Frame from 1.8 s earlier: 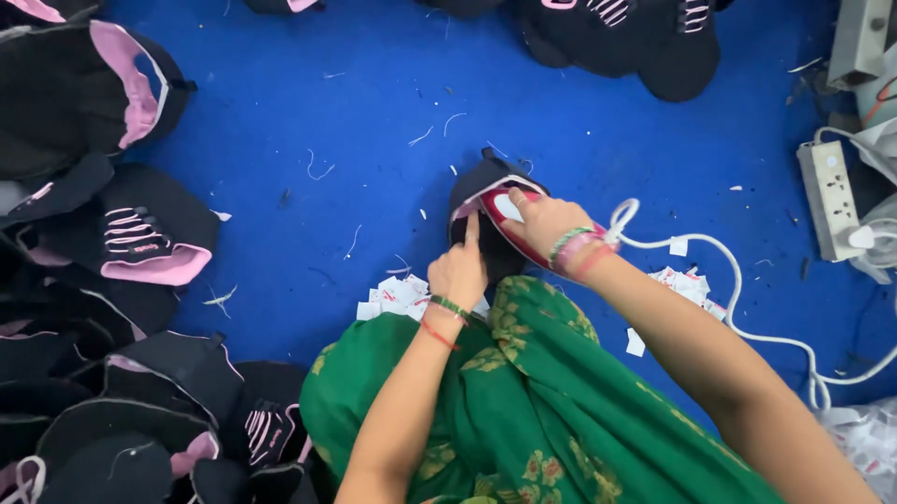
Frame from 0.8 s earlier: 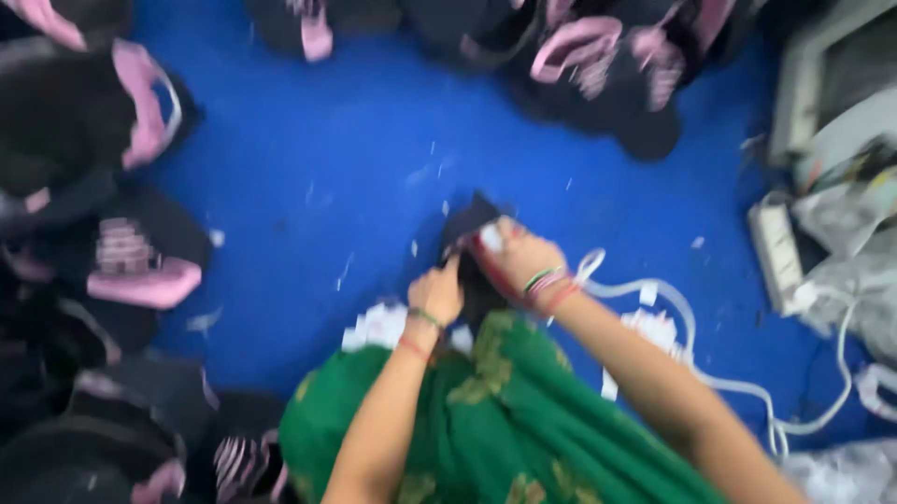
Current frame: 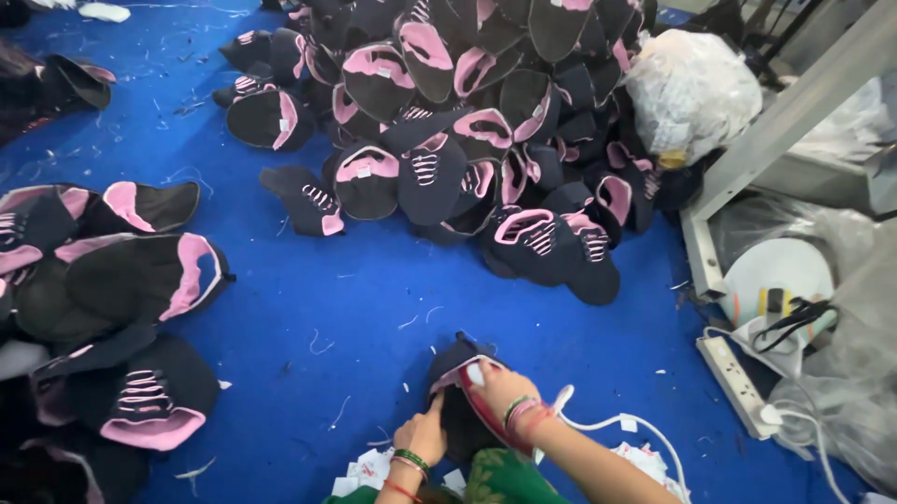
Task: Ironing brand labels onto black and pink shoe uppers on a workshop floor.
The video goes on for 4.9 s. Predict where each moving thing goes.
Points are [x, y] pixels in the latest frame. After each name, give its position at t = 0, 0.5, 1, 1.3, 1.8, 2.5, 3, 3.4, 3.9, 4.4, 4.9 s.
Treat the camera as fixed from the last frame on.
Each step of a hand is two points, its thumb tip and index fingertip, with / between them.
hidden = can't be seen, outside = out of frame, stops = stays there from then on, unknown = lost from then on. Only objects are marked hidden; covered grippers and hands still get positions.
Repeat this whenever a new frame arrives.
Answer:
red and white electric iron: [493, 403] [498, 418] [521, 435] [498, 428] [521, 438] [571, 437] [524, 367] [538, 368] [553, 387] stops
black and pink shoe upper: [460, 396] [468, 414] [468, 425] [462, 426] [465, 416] [448, 396] hidden hidden hidden hidden hidden
black and pink shoe upper: [149, 393] [149, 393] [149, 393] [149, 393] [149, 393] [149, 393] [149, 393] [132, 395] [384, 392] [457, 433] [450, 423]
left hand: [437, 432]/[440, 386] [449, 451]/[446, 405] [452, 459]/[447, 418] [463, 450]/[456, 413] [443, 447]/[441, 440] [423, 398]/[427, 383] [462, 304]/[439, 257] [181, 430]/[161, 406] [334, 373]/[322, 348] [411, 385]/[397, 368] outside
right hand: [474, 386]/[485, 365] [473, 399]/[485, 383] [495, 424]/[502, 396] [472, 410]/[483, 391] [492, 424]/[501, 401] [553, 403]/[558, 391] [542, 334]/[539, 345] [563, 348]/[567, 358] [486, 406]/[482, 369] [474, 453]/[477, 438] [489, 454]/[481, 433]

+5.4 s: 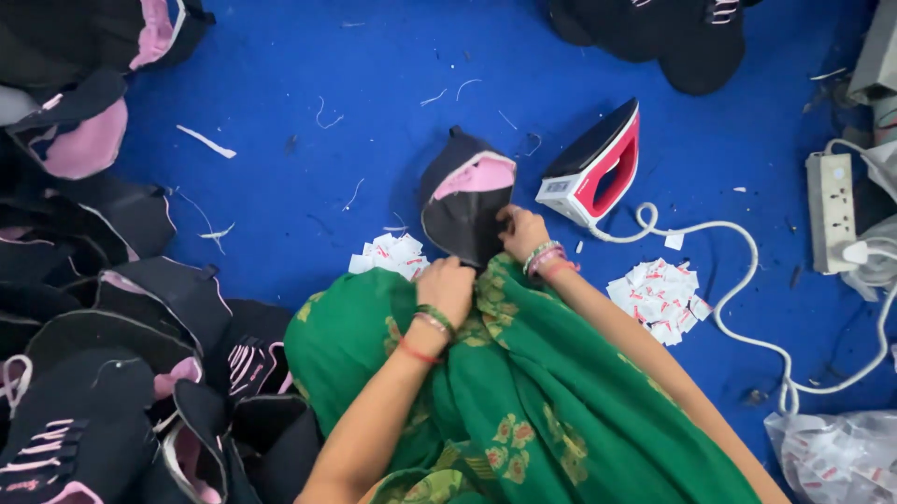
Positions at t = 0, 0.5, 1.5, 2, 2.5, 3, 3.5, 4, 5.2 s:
red and white electric iron: [594, 168] [594, 168] [594, 168] [594, 168] [594, 168] [594, 168] [594, 168] [606, 166] [530, 211]
small white brand label: hidden [469, 232] [462, 207] [465, 199] [469, 193] [469, 172] stops
left hand: [464, 279]/[464, 282] [457, 237]/[459, 228] [458, 207]/[458, 202] [459, 194]/[456, 194] [451, 217]/[453, 197] [462, 212]/[465, 177] stops
right hand: [503, 236]/[501, 219] [482, 235]/[475, 207] [494, 243]/[478, 206] [495, 246]/[478, 206] [492, 241]/[475, 199] [494, 213]/[475, 173] [554, 173]/[548, 155] [615, 184]/[637, 168] [497, 201]/[506, 166]

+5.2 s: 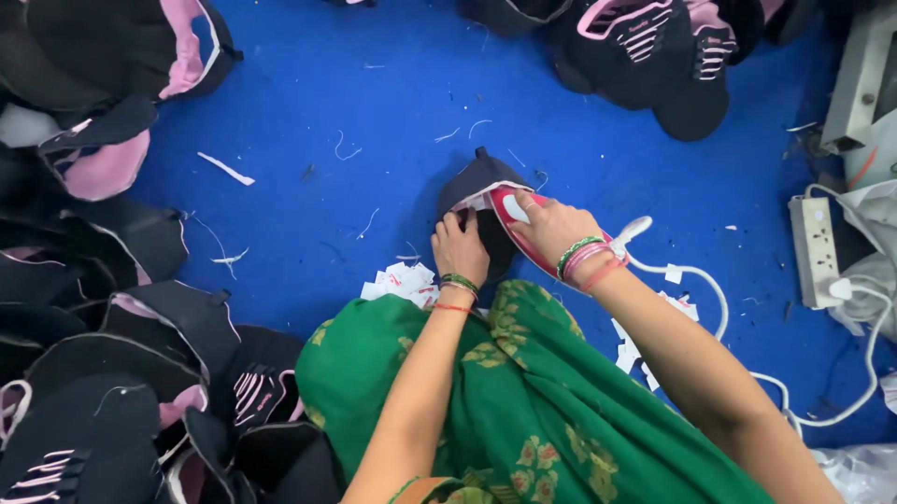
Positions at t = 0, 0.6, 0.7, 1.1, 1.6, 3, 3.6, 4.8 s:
red and white electric iron: [544, 235] [537, 238] [543, 238] [563, 227] [568, 225] [569, 220] [552, 225] [560, 242]
left hand: [472, 235]/[471, 207] [468, 228]/[465, 199] [472, 215]/[466, 205] [483, 211]/[481, 212] [469, 199]/[463, 200] [476, 202]/[469, 196] [472, 223]/[474, 212] [471, 201]/[465, 205]
right hand: [511, 226]/[518, 194] [522, 223]/[530, 192] [529, 226]/[537, 193] [524, 230]/[532, 199] [523, 230]/[531, 200] [511, 230]/[516, 200] [502, 221]/[509, 194] [515, 239]/[523, 207]

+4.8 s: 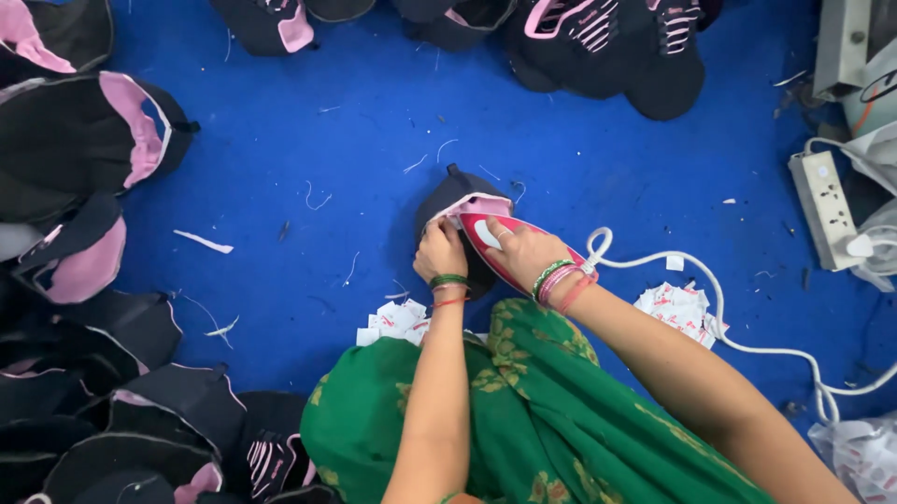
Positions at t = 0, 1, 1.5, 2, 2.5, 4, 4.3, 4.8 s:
red and white electric iron: [516, 252] [493, 283] [495, 295] [486, 280] [489, 294] [608, 175] [620, 213] [620, 213]
black and pink shoe upper: [179, 406] [179, 406] [179, 406] [179, 406] [179, 406] hidden [213, 392] [448, 229]
left hand: [444, 216]/[441, 220] [445, 274]/[433, 242] [441, 269]/[439, 238] [438, 266]/[435, 233] [434, 265]/[434, 227] [188, 332]/[137, 326] [192, 353]/[163, 355] [356, 229]/[344, 197]
right hand: [487, 250]/[491, 216] [468, 255]/[465, 218] [490, 278]/[485, 242] [478, 269]/[473, 237] [489, 252]/[497, 220] [636, 122]/[615, 137] [639, 157]/[645, 160] [481, 255]/[509, 195]

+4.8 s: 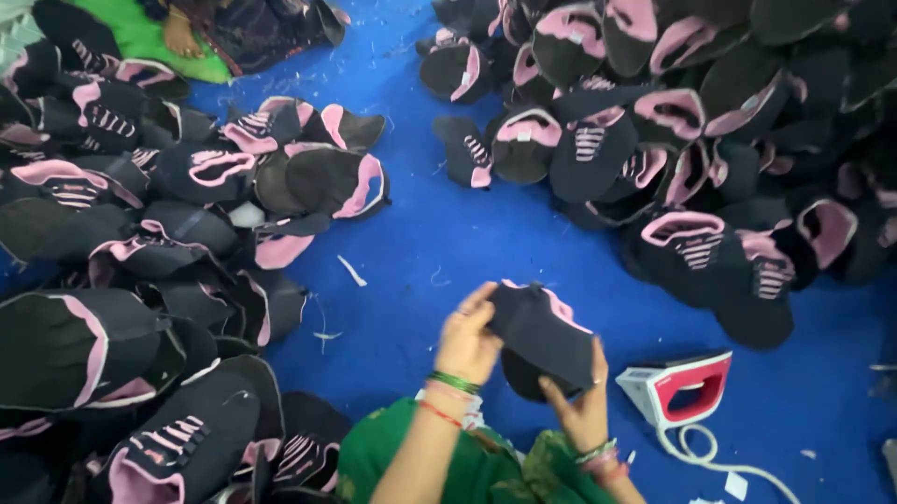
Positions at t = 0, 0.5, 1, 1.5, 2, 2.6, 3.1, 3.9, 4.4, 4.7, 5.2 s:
red and white electric iron: [677, 389] [677, 389] [677, 389] [677, 389] [677, 389] [677, 389] [677, 389] [677, 389] [697, 393] [694, 403] [640, 412]
black and pink shoe upper: [541, 340] [561, 385] [571, 396] [570, 405] [569, 419] [561, 403] [565, 402] [569, 391] stops
small white brand label: hidden hidden hidden hidden [537, 415] [558, 389] [567, 389] [571, 382] stops
left hand: [480, 301]/[482, 280] [501, 394]/[506, 381] [475, 408]/[480, 400] [478, 408]/[482, 407] [529, 409]/[535, 407] [555, 383]/[556, 379] [565, 386]/[560, 384] [555, 399]/[568, 373] stops
right hand: [557, 381]/[598, 341] [572, 426]/[587, 433] [584, 437]/[596, 418] [565, 457]/[570, 404] [582, 398]/[580, 387] [578, 431]/[571, 395] [581, 431]/[576, 392] [585, 416]/[577, 380] [729, 412]/[740, 404] [716, 427]/[735, 432] [627, 426]/[635, 400]

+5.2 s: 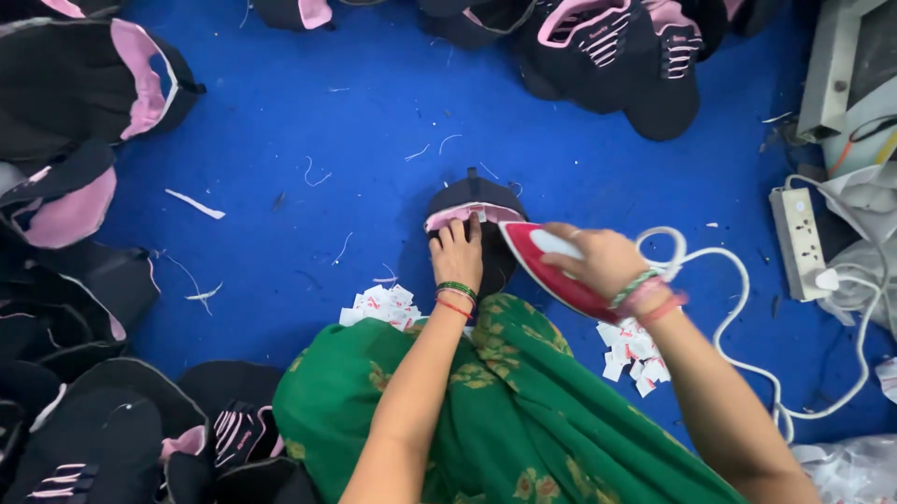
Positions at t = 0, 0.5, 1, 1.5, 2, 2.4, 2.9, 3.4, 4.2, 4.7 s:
red and white electric iron: [563, 269] [543, 240] [527, 254] [528, 251] [518, 244] [527, 249] [519, 246] [517, 238] [509, 241] [532, 257]
black and pink shoe upper: [476, 231] [480, 226] [480, 228] [479, 223] [476, 223] [480, 221] [484, 228] [479, 221] [471, 221] [464, 215]
small white brand label: [479, 216] hidden hidden hidden hidden hidden hidden hidden hidden [461, 195]
left hand: [468, 240]/[471, 211] [472, 237]/[472, 211] [472, 235]/[473, 207] [467, 235]/[469, 206] [466, 246]/[448, 219] [465, 247]/[439, 206] [453, 250]/[449, 205] [447, 244]/[443, 199] [434, 239]/[437, 199] [428, 235]/[426, 189]
right hand: [544, 256]/[546, 222] [502, 236]/[515, 206] [505, 237]/[518, 208] [502, 225]/[515, 202] [491, 222]/[494, 192] [500, 237]/[499, 207] [493, 224]/[504, 198] [493, 218]/[507, 193] [478, 211]/[493, 188] [501, 222]/[513, 201]

